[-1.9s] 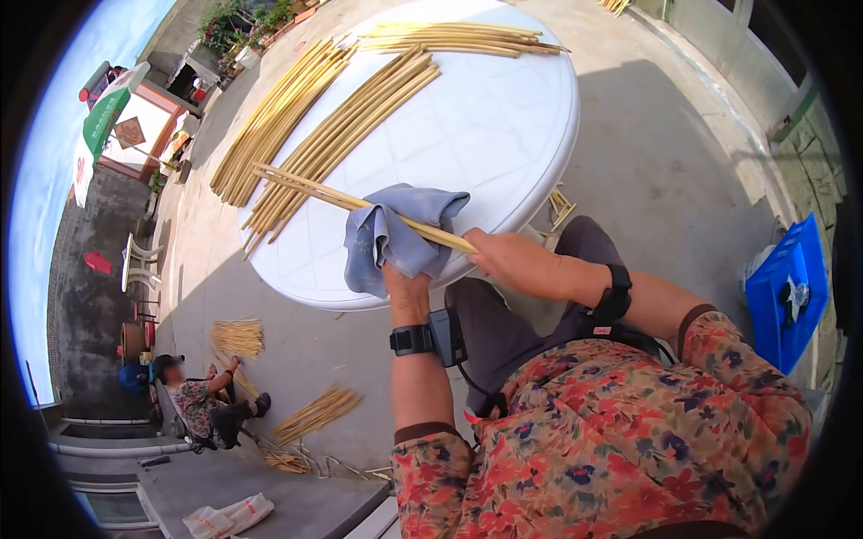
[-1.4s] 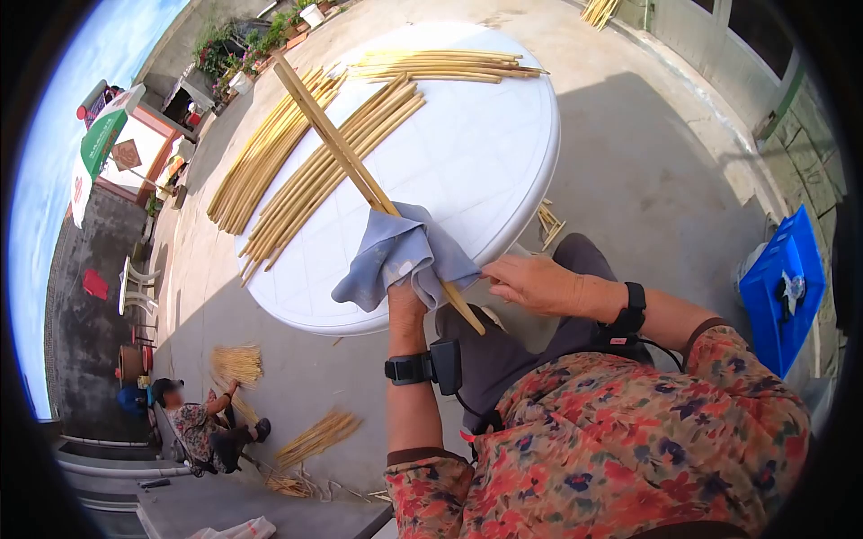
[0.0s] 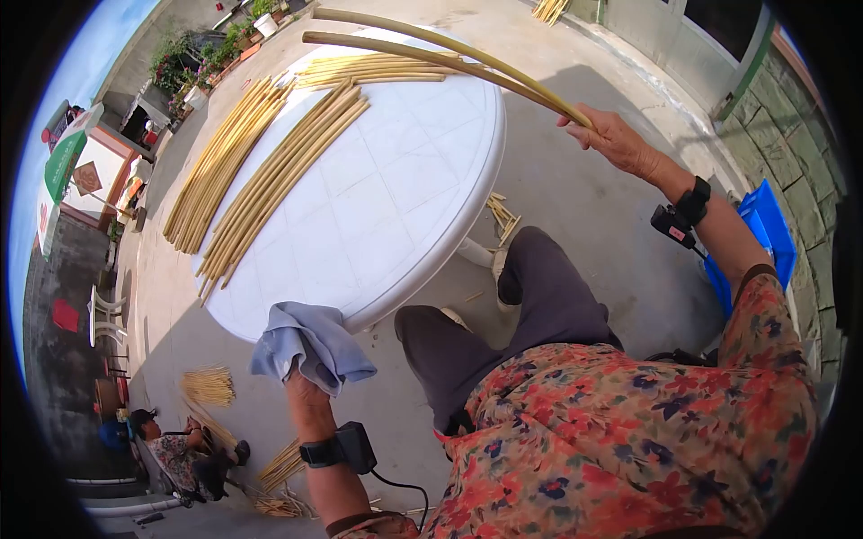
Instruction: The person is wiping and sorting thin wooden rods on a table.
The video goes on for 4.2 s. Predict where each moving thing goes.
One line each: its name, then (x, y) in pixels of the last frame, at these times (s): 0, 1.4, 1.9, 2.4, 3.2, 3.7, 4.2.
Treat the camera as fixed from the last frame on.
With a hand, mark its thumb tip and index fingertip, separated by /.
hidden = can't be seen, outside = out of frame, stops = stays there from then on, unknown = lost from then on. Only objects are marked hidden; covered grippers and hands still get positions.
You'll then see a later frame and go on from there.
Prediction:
blue-gray cloth: (310, 344) (363, 257) (328, 257) (321, 259) (336, 251) (346, 250) (334, 261)
pair of thin wooden rods: (472, 62) (370, 239) (430, 259) (484, 241) (424, 223) (372, 246) (364, 253)
left hand: (290, 343)/(295, 324) (358, 239)/(379, 224) (318, 234)/(334, 230) (329, 227)/(336, 228) (315, 243)/(326, 226) (331, 247)/(341, 231) (321, 241)/(335, 225)
right hand: (580, 110)/(575, 101) (425, 268)/(424, 262) (509, 286)/(501, 272) (566, 284)/(557, 289) (495, 266)/(489, 280) (385, 256)/(392, 290) (413, 287)/(407, 264)

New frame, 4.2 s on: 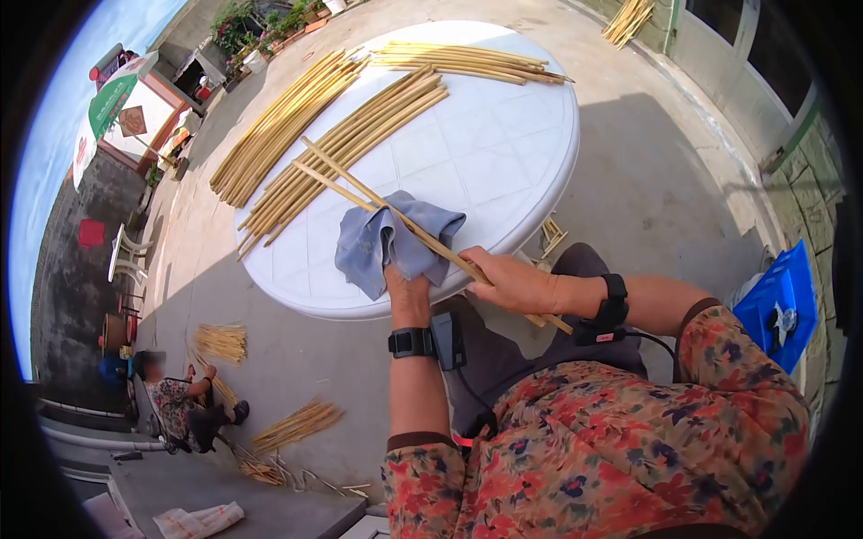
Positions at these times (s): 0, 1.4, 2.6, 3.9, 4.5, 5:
blue-gray cloth: (394, 243) (350, 276) (369, 293) (364, 279) stops
pair of thin wooden rods: (427, 240) (564, 167) (452, 62) hidden hidden hidden
pair of thin wooden rods: hidden hidden hidden (381, 188) (406, 193) (408, 196)
left hand: (385, 221)/(401, 208) (373, 271)/(356, 253) (392, 292)/(377, 280) (389, 272)/(372, 257) stops
right hand: (469, 281)/(466, 258) (640, 243)/(636, 226) (482, 63)/(471, 62) (457, 145)/(450, 145) (509, 178)/(498, 167) (506, 176)/(496, 167)

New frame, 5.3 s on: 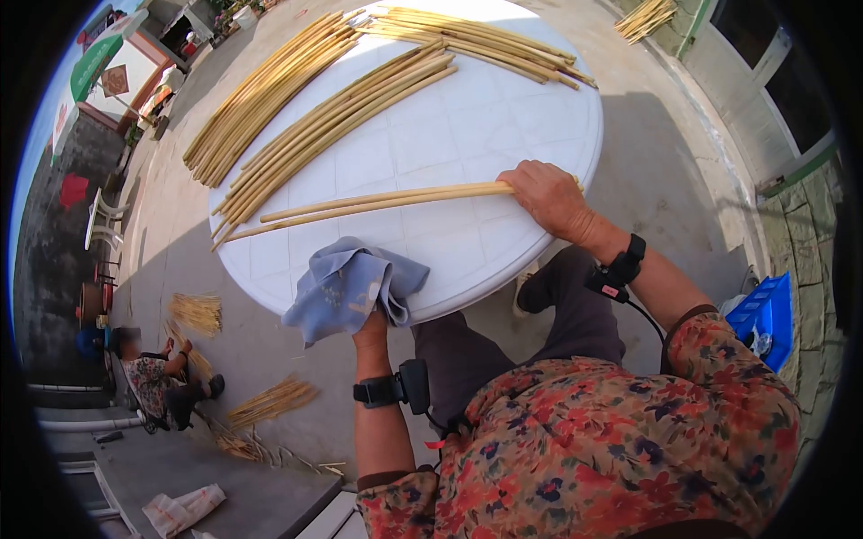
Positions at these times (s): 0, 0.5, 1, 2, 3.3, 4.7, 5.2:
blue-gray cloth: (355, 284) (357, 276) (363, 271) (352, 277) (380, 245) (387, 256) (381, 253)
pair of thin wooden rods: (402, 198) (400, 194) (349, 227) (331, 266) (493, 169) (385, 236) (376, 242)
left hand: (376, 274)/(354, 259) (372, 278)/(352, 260) (348, 270)/(351, 245) (345, 249)/(360, 232) (337, 256)/(353, 228) (382, 241)/(383, 228) (372, 236)/(386, 222)
right hand: (518, 189)/(509, 177) (520, 186)/(511, 175) (453, 233)/(448, 217) (434, 280)/(419, 267) (586, 279)/(573, 266) (458, 284)/(462, 288) (459, 289)/(461, 281)

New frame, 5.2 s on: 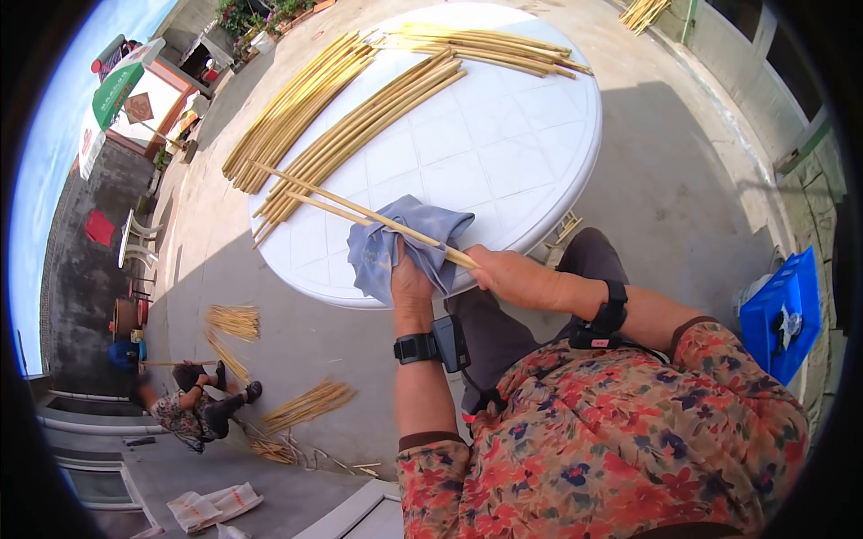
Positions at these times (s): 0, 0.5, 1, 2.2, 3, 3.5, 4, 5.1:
blue-gray cloth: (405, 243) (388, 242) (430, 218) (417, 237) (420, 221) (446, 178) (469, 191) (469, 191)
pair of thin wooden rods: (398, 230) (502, 254) (539, 143) (415, 222) (521, 241) (597, 226) (653, 193) (402, 227)
left hand: (396, 228)/(408, 215) (376, 216)/(388, 206) (401, 227)/(412, 201) (412, 224)/(427, 216) (411, 193)/(428, 184) (423, 170)/(440, 152) (472, 233)/(492, 232) (427, 311)/(430, 313)
right hand: (476, 269)/(478, 263) (618, 297)/(610, 286) (618, 241)/(602, 258) (483, 276)/(484, 271) (625, 302)/(620, 293) (679, 314)/(678, 308) (704, 295)/(707, 297) (542, 137)/(528, 105)

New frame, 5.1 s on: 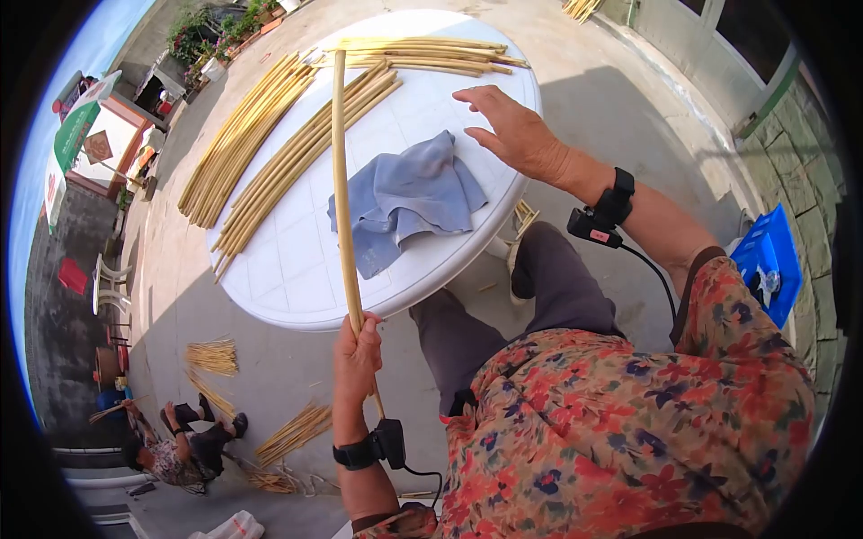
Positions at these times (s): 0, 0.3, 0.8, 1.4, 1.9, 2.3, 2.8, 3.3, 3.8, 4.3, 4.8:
blue-gray cloth: (407, 199) (405, 194) (429, 215) (423, 232) (420, 229) (427, 208) (451, 162) (437, 188) (408, 207) (420, 201) (432, 170)
pair of thin wooden rods: (347, 243) (347, 199) (402, 190) (422, 201) (451, 195) (433, 257) (412, 315) (380, 195) (413, 175) (436, 179) (414, 305)
left hand: (381, 323)/(385, 324) (370, 262)/(377, 254) (408, 220)/(418, 224) (435, 245)/(436, 240) (434, 266)/(424, 252) (424, 345)/(418, 335) (409, 429)/(412, 424) (392, 267)/(410, 267) (415, 218)/(430, 230) (431, 232)/(437, 241) (408, 403)/(415, 401)
right hand: (472, 134)/(453, 104) (451, 175)/(464, 154) (465, 169)/(452, 174) (448, 230)/(437, 214) (431, 203)/(419, 204) (443, 166)/(429, 169) (471, 125)/(458, 127) (461, 148)/(433, 159) (425, 191)/(413, 191) (432, 175)/(422, 174) (450, 135)/(440, 137)

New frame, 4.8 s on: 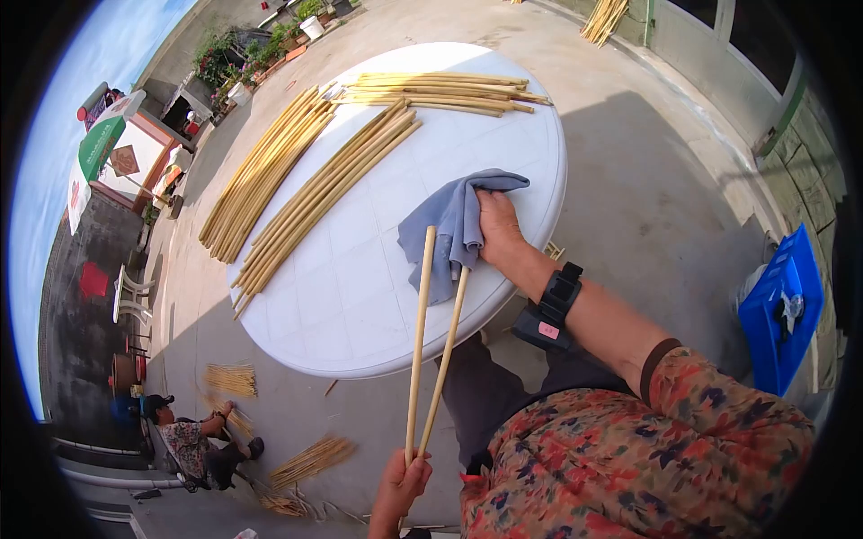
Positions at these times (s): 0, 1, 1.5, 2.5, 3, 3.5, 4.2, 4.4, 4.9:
blue-gray cloth: (452, 225) (411, 271) (419, 272) (432, 237) (421, 255) (419, 257) (424, 253) (425, 255) (434, 241)
pair of thin wooden rods: (431, 357) (424, 237) (446, 261) (357, 356) (362, 253) (395, 242) (422, 241) (421, 278) (399, 380)
left hand: (421, 451)/(428, 450) (426, 280)/(444, 302) (434, 303)/(458, 325) (386, 441)/(398, 436) (383, 286)/(384, 278) (406, 276)/(410, 283) (431, 292)/(429, 298) (430, 347)/(429, 352) (407, 463)/(407, 462)
right hand: (471, 184)/(460, 186) (429, 239)/(418, 247) (438, 225)/(427, 238) (452, 187)/(431, 193) (429, 213)/(406, 230) (411, 246)/(402, 235) (425, 224)/(416, 222) (429, 219)/(421, 214) (439, 201)/(431, 198)

